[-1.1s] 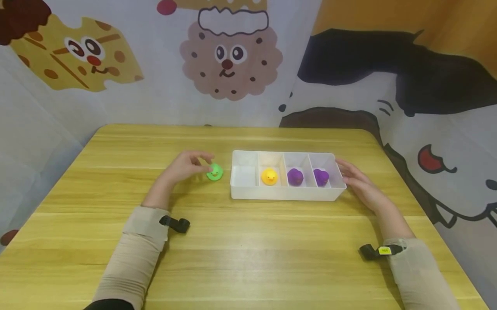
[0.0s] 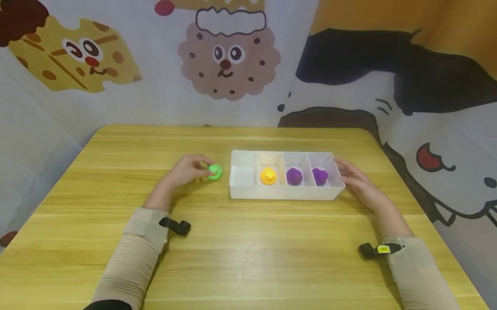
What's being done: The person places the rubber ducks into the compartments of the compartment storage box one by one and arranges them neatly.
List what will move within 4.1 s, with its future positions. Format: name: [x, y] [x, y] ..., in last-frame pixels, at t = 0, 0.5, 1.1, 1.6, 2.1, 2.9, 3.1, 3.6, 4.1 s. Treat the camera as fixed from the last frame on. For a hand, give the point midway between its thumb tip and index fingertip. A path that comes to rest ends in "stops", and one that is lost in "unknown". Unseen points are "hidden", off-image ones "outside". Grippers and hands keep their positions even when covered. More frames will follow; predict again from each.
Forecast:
green rubber duck: [214, 172] [214, 165] [220, 159] [231, 160] [241, 163] [244, 171] [244, 173] [243, 175] [242, 177]
left hand: [215, 170] [213, 164] [219, 156] [232, 158] [242, 160] [247, 167] [248, 170] stops

